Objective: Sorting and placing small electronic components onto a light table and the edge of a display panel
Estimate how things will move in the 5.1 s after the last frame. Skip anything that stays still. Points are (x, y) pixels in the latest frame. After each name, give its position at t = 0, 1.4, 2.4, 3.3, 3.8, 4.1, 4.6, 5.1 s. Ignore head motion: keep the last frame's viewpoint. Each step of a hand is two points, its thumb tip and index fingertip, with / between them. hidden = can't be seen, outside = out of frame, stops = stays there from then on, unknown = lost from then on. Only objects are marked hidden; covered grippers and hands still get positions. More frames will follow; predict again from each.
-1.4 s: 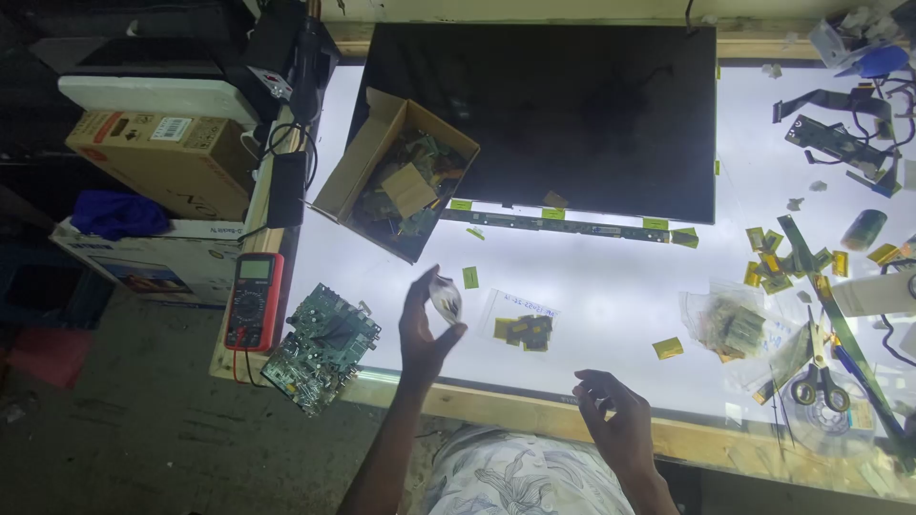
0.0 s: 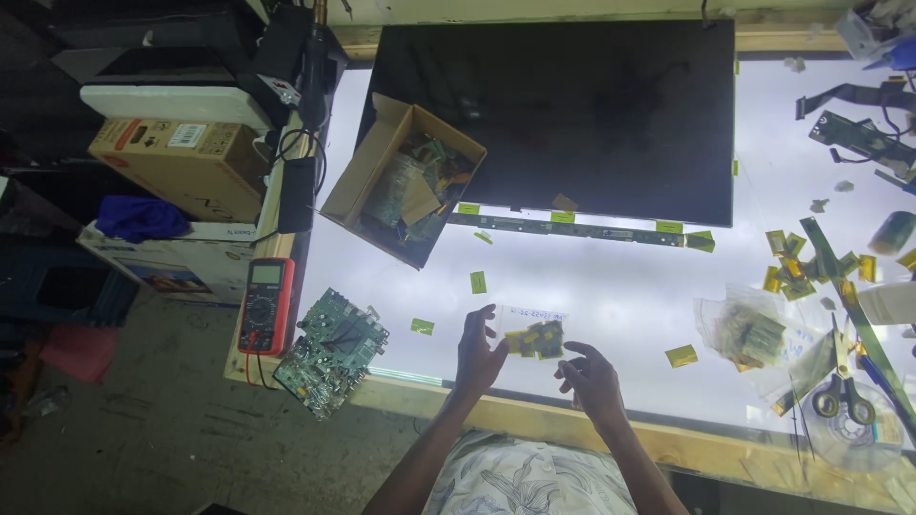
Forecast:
clear zip bag with handwritten label: (532, 335) (561, 357) (557, 363) (550, 359) (573, 369) (582, 364) stops
bunch of yellow film chips: (535, 340) (566, 365) (559, 369) (545, 360) (561, 370) (558, 370) hidden hidden
left hand: (505, 342)/(493, 306) (513, 348)/(508, 331) (528, 380)/(534, 354) (523, 350)/(546, 334) (540, 350)/(559, 348) (551, 372)/(557, 345) (597, 397)/(587, 325) (604, 393)/(590, 321)
right hand: (561, 364)/(565, 349) (586, 367)/(586, 371) (575, 382)/(580, 391) (592, 379)/(592, 392) (600, 386)/(600, 398) (615, 375)/(611, 385) (611, 385)/(606, 392) (614, 384)/(607, 390)

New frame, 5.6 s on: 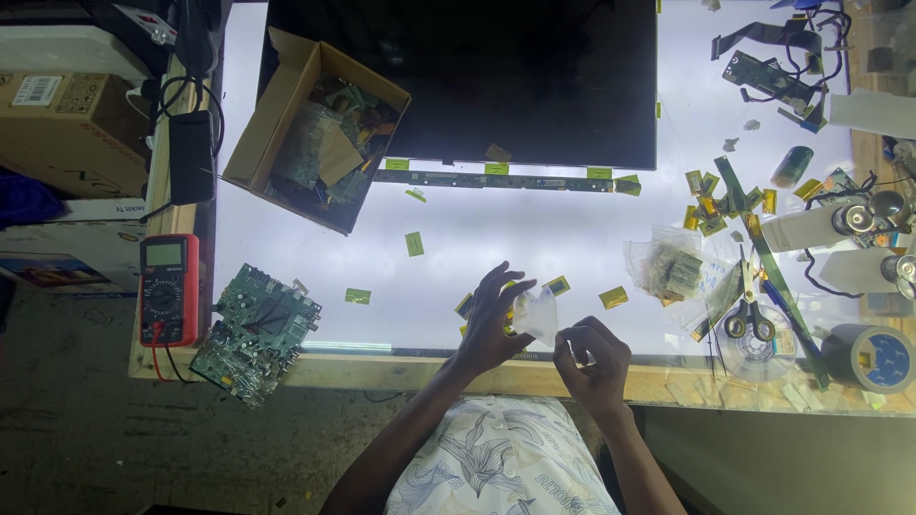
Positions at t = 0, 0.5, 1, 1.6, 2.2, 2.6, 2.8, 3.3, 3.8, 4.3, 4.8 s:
clear zip bag with handwritten label: (534, 315) (516, 296) (490, 306) (490, 308) (480, 304) (490, 369) (485, 377) (458, 367) (458, 357) stops
yellow film chip with dark centre: (557, 286) (557, 286) (557, 286) (557, 286) (557, 286) (557, 286) (557, 286) (555, 289) (554, 290) (546, 312) (539, 362)
left hand: (540, 331)/(535, 283) (475, 297)/(472, 261) (441, 317)/(451, 298) (455, 332)/(454, 315) (487, 358)/(458, 323) (459, 388)/(500, 341) (478, 390)/(492, 345) (475, 369)/(454, 329) (475, 359)/(454, 319) stops
right hand: (560, 335)/(556, 342) (565, 297)/(563, 303) (536, 305)/(536, 310) (542, 306)/(522, 301) (496, 332)/(492, 319) (492, 359)/(500, 369) (489, 356)/(502, 372) (547, 297)/(570, 287) (549, 299)/(567, 294) (551, 309)/(554, 317) (553, 356)/(553, 366)

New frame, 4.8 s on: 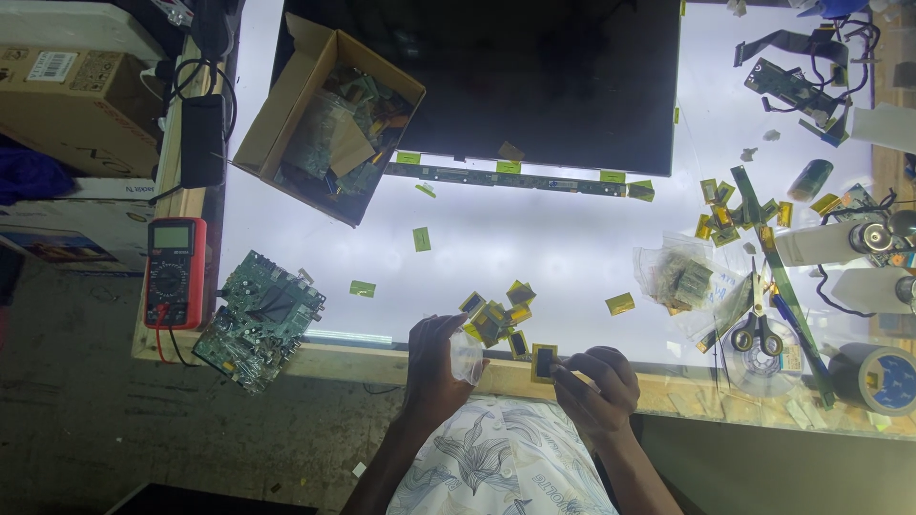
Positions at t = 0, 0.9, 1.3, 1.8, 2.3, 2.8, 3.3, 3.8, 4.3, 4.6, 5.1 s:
clear zip bag with handwritten label: (465, 356) (477, 360) (477, 364) (480, 360) (455, 353) (458, 353) (479, 357) (447, 351) (448, 353) (452, 354) (456, 355)
yellow film chip with dark centre: (544, 363) (512, 365) (490, 357) (487, 356) hidden hidden hidden hidden hidden hidden hidden
yellow film chip with dark centre: (518, 343) (518, 343) (518, 343) (518, 343) (518, 343) (529, 342) (494, 355) hidden hidden hidden hidden
left hand: (484, 360)/(462, 319) (494, 366)/(475, 322) (494, 370)/(478, 326) (500, 369)/(487, 323) (485, 361)/(452, 311) (487, 364)/(456, 310) (493, 365)/(482, 321) (469, 359)/(443, 313) (469, 361)/(443, 315) (471, 361)/(448, 315) (476, 363)/(453, 316)
right hand: (559, 358)/(558, 368) (522, 366)/(527, 373) (518, 357)/(511, 357) (490, 374)/(487, 364) (517, 364)/(534, 343) (537, 358)/(541, 340) (501, 370)/(503, 350) (494, 350)/(497, 313) (519, 331)/(519, 329) (550, 324)/(546, 334) (551, 337)/(544, 343)

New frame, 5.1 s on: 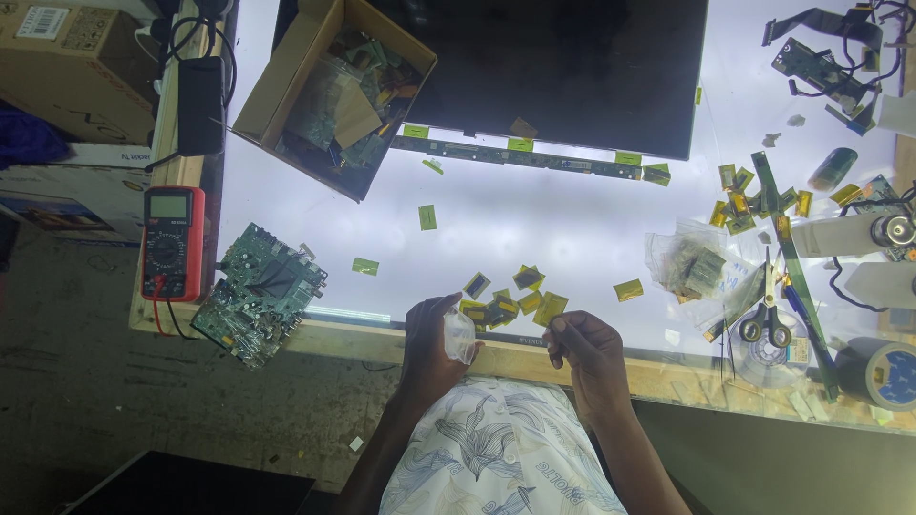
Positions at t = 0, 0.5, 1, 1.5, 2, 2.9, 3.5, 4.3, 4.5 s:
clear zip bag with handwritten label: (459, 336) (458, 336) (460, 338) (474, 344) (469, 339) (441, 333) (446, 337) (454, 341) (453, 340)
yellow film chip: (550, 309) (546, 317) (552, 338) (503, 340) hidden hidden hidden hidden hidden
yellow film chip: hidden hidden hidden hidden hidden (501, 312) (537, 306) (542, 317) (546, 320)
left hand: (479, 345)/(458, 297) (481, 346)/(458, 298) (483, 345)/(459, 298) (501, 350)/(477, 304) (488, 345)/(468, 296) (465, 339)/(435, 293) (470, 341)/(440, 294) (476, 344)/(450, 295) (477, 344)/(451, 294)
right hand: (558, 322)/(550, 328) (556, 329)/(553, 333) (570, 339)/(560, 353) (517, 339)/(521, 348) (521, 312)/(521, 314) (491, 324)/(493, 310) (542, 318)/(550, 296) (549, 330)/(557, 310) (551, 331)/(559, 311)

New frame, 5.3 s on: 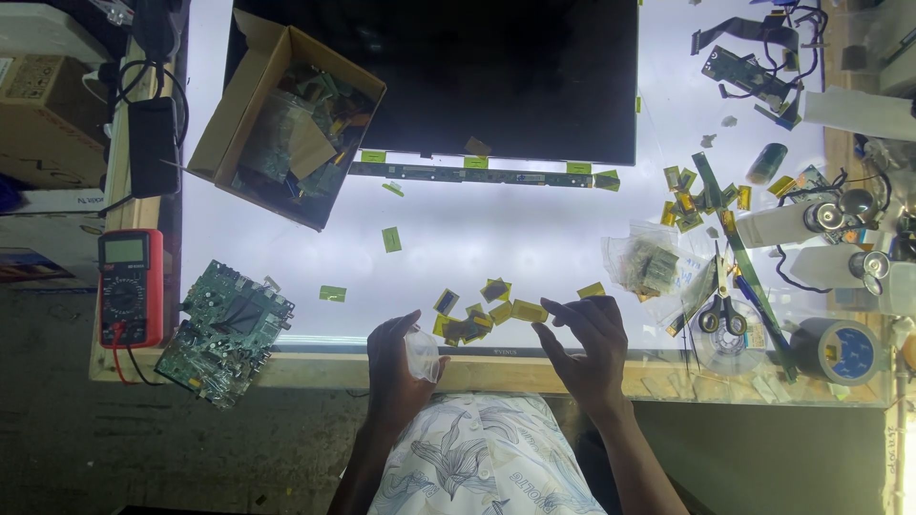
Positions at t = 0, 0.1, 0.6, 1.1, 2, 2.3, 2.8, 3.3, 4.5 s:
yellow film chip: (530, 310) (532, 310) (563, 280) (677, 202) stops
yellow film chip: hidden hidden hidden hidden (476, 322) (483, 315) (491, 322) (488, 333) (466, 346)
left hand: (445, 359)/(417, 315) (446, 359)/(417, 315) (446, 358)/(418, 314) (439, 358)/(408, 316) (430, 363)/(397, 318) (432, 362)/(400, 317) (436, 362)/(405, 317) (444, 361)/(413, 316) (453, 364)/(423, 310)
right hand: (535, 320)/(544, 306) (540, 317)/(547, 303) (570, 288)/(580, 273) (614, 249)/(629, 228) (475, 323)/(474, 322) (490, 310)/(493, 316) (500, 318)/(507, 341) (499, 336)/(503, 354) (471, 348)/(480, 363)

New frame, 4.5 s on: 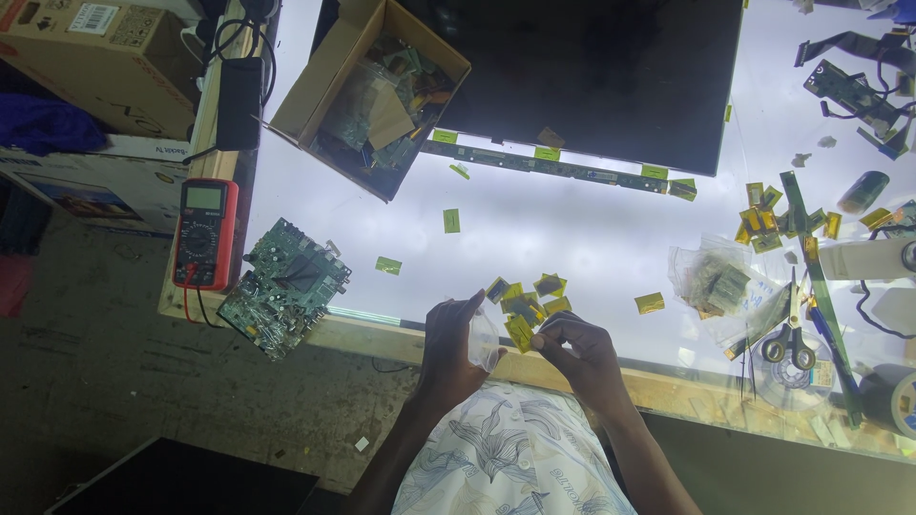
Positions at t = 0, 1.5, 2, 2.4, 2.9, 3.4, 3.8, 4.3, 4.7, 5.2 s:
clear zip bag with handwritten label: (482, 342) (498, 360) (498, 359) (499, 359) (497, 360) (497, 359) (498, 358) (497, 357) (488, 355) (466, 349)
yellow film chip: (521, 333) (585, 338) (585, 338) (585, 338) (585, 338) (585, 338) (585, 336) (623, 313) hidden hidden
left hand: (501, 351)/(480, 292) (507, 364)/(526, 327) (508, 365)/(526, 326) (509, 365)/(526, 327) (507, 366)/(525, 326) (506, 365)/(524, 326) (504, 364)/(525, 324) (500, 356)/(520, 322) (495, 354)/(506, 316) (484, 362)/(461, 297)
right hand: (528, 336)/(535, 352) (577, 376)/(575, 351) (580, 375)/(575, 353) (584, 372)/(578, 351) (587, 371)/(578, 351) (589, 369)/(577, 350) (587, 348)/(590, 328) (637, 311)/(642, 341) (749, 259)/(746, 248) (529, 319)/(535, 302)

